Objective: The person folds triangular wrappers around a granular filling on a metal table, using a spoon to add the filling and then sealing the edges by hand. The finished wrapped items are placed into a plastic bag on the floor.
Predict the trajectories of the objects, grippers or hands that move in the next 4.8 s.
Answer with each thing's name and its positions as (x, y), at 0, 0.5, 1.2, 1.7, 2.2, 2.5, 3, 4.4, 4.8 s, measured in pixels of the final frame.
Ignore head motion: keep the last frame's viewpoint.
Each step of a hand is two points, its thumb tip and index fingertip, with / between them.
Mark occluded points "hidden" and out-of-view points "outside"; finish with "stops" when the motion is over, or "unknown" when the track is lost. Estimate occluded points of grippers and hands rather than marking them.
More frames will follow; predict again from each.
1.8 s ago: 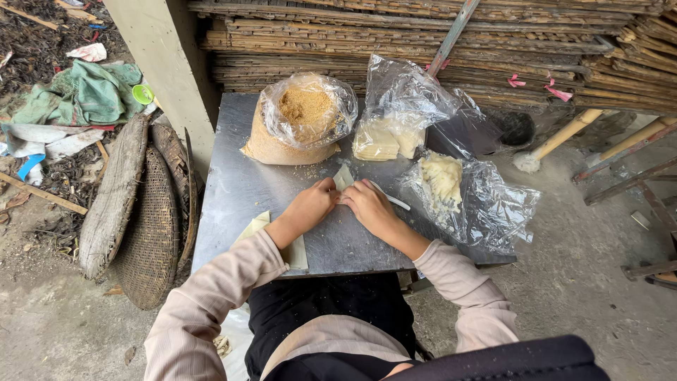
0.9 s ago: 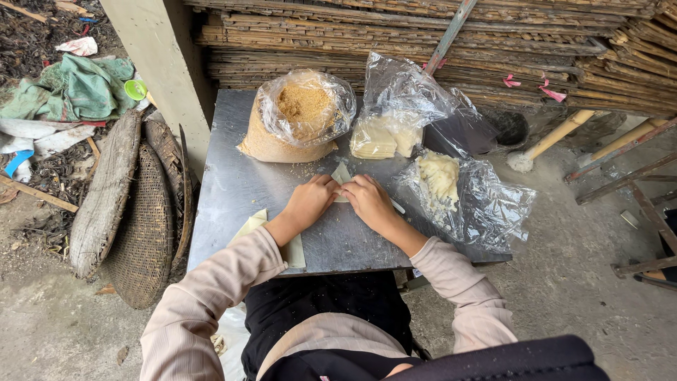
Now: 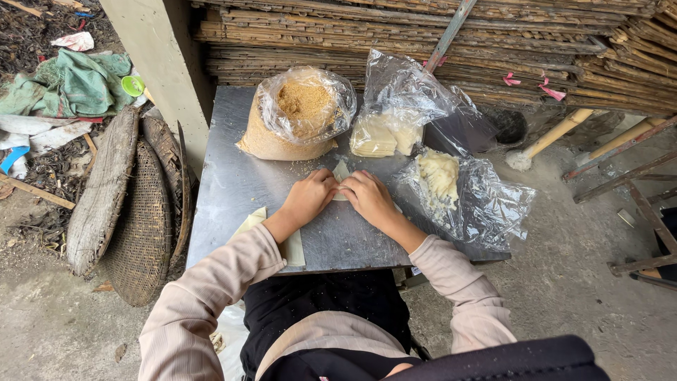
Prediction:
white plastic spoon: (396, 203) (396, 203) (396, 203) hidden hidden hidden (366, 190) (307, 113) (350, 101)
pale pastry wrapper: (340, 186) (339, 183) (338, 178) (335, 176) (338, 173) (337, 165) (296, 198) hidden hidden
left hand: (336, 192)/(334, 187) (335, 192)/(335, 182) (330, 193)/(326, 190) (328, 195)/(324, 194) (328, 195)/(323, 192) (335, 184)/(331, 162) (297, 208)/(297, 188) (316, 193)/(328, 190) (327, 194)/(331, 179)
right hand: (342, 190)/(344, 187) (343, 187)/(340, 184) (349, 185)/(339, 176) (354, 185)/(335, 163) (342, 177)/(342, 166) (345, 179)/(337, 172) (376, 206)/(382, 189) (322, 105)/(319, 105) (376, 100)/(369, 103)

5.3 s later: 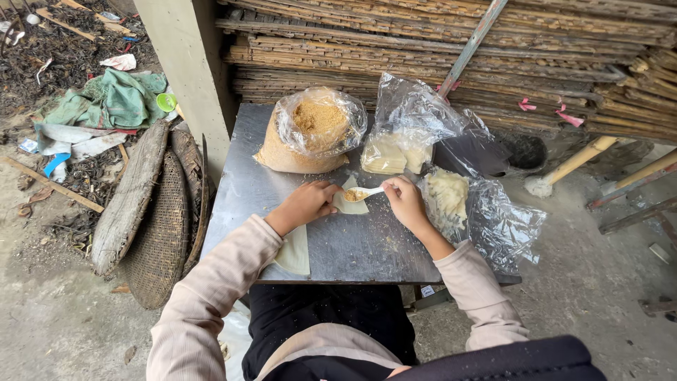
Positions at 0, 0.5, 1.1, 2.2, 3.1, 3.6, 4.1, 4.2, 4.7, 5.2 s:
white plastic spoon: (363, 193) (361, 194) (378, 193) (387, 189) stops
left hand: (334, 214)/(340, 192) (333, 207)/(333, 201) (337, 207)/(345, 194) (339, 200)/(342, 195) stops
right hand: (384, 186)/(383, 185) (378, 187)/(378, 184) (401, 182)/(402, 179) (346, 205)/(349, 199) (350, 200)/(352, 197) (349, 202)/(350, 199) (349, 202)/(351, 198) (350, 198)/(351, 197) (350, 195)/(352, 191) (351, 193)/(351, 189)

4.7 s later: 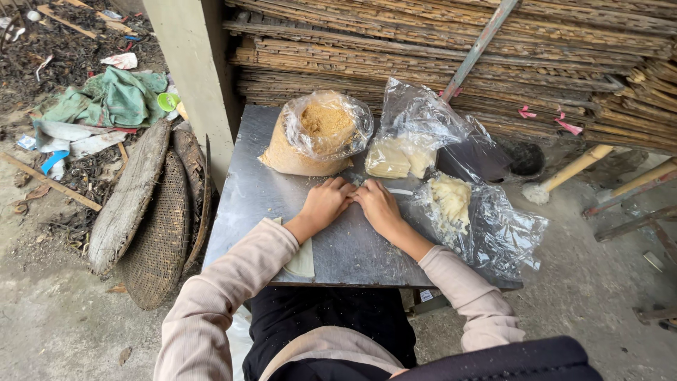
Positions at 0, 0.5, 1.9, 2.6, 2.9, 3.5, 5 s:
pale pastry wrapper: (354, 193) (353, 188) (352, 185) (352, 177) (356, 188) (355, 200) hidden
thin stack of triangular wrappers: (299, 258) (299, 258) (299, 258) (299, 258) (299, 258) (299, 258) (270, 244)
left hand: (350, 200)/(352, 188) (346, 197)/(351, 190) (346, 194)/(349, 183) (345, 193)/(349, 181) (347, 194)/(351, 180) (351, 206)/(349, 197) (272, 272)/(272, 259)
right hand: (355, 196)/(357, 192) (356, 194)/(356, 190) (363, 193)/(357, 180) (368, 184)/(356, 165) (369, 188)/(360, 184) (377, 179)/(368, 161) (334, 243)/(332, 243)

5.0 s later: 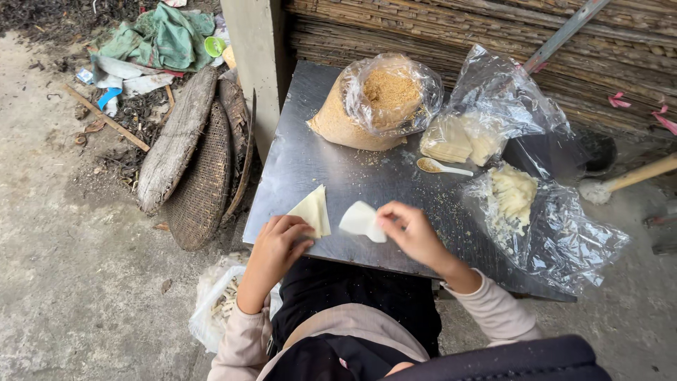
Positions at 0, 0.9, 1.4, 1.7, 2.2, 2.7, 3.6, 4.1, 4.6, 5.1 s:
pale triangular wrapper: (362, 221) (396, 176) (397, 181) (403, 176) stops
pale triangular wrapper: hidden hidden (336, 211) (381, 248) (395, 199) (397, 204) (398, 185) (394, 189) stops
thin stack of triangular wrappers: (311, 214) (315, 208) (313, 218) (313, 218) (306, 215) (310, 216) (312, 212) (313, 212) (329, 211) (365, 246)
left hand: (310, 242)/(311, 230) (319, 223)/(320, 216) (338, 213)/(333, 200) (375, 240)/(364, 228) (348, 232)/(347, 218) (315, 242)/(310, 226) (317, 243)/(316, 235) (313, 235)/(312, 229) (324, 209)/(323, 201) (363, 239)/(366, 234)
right hand: (376, 222)/(374, 221) (400, 195)/(398, 188) (400, 205)/(394, 186) (377, 250)/(374, 227) (394, 207)/(396, 195) (408, 225)/(410, 220) (413, 177)/(416, 179) (392, 203)/(395, 202) (377, 220)/(381, 200) (383, 238)/(378, 229)

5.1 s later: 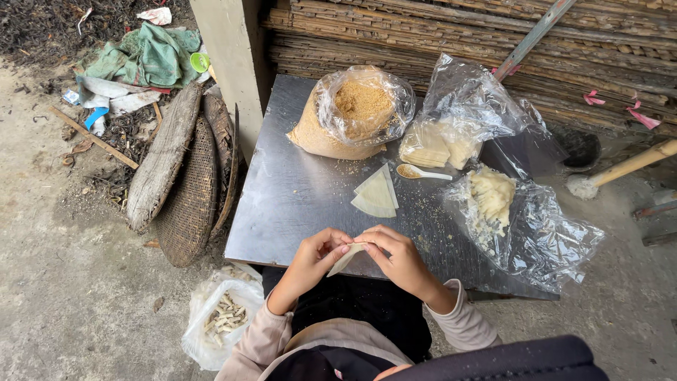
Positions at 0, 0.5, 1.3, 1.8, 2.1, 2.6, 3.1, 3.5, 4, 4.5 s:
pale triangular wrapper: hidden hidden hidden hidden hidden (372, 263) (382, 263) (376, 221) (382, 210) (377, 219)
thin stack of triangular wrappers: (347, 255) (353, 252) (354, 260) (355, 268) (357, 270) (353, 266) (309, 219) (295, 215) stops
left hand: (346, 248)/(350, 243) (346, 244)/(350, 248) (349, 249)/(352, 248) (351, 256)/(355, 256) (354, 259)/(358, 253) (351, 255)/(353, 250) (286, 209)/(289, 203) (360, 251)/(358, 216) (355, 203)/(364, 195) (354, 216)/(358, 213)
right hand: (365, 246)/(360, 238) (359, 247)/(355, 235) (357, 251)/(355, 238) (365, 264)/(370, 259) (366, 262)/(369, 253) (366, 271)/(364, 266) (393, 252)/(386, 250) (391, 238)/(385, 232) (401, 223)/(400, 214) (390, 239)/(385, 231)

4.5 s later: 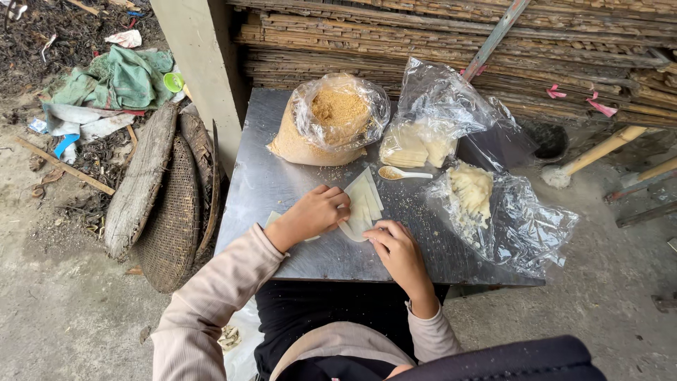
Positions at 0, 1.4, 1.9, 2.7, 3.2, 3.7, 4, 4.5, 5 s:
thin stack of triangular wrappers: (275, 220) (359, 247) (345, 247) (347, 237) (361, 244) (348, 233) (353, 234) (353, 243) (353, 243)
left hand: (337, 222)/(340, 218) (341, 241)/(338, 227) (339, 253)/(340, 235) (344, 259)/(341, 255) (335, 250)/(332, 228) (334, 256)/(340, 241) (338, 256)/(340, 249) (335, 259)/(339, 252) (340, 252)/(337, 242)
right hand: (373, 240)/(367, 233) (374, 254)/(374, 247) (347, 256)/(352, 240) (359, 258)/(360, 248) (373, 235)/(372, 233) (352, 256)/(353, 251) (352, 261)/(354, 256) (378, 247)/(377, 236) (482, 235)/(483, 209)

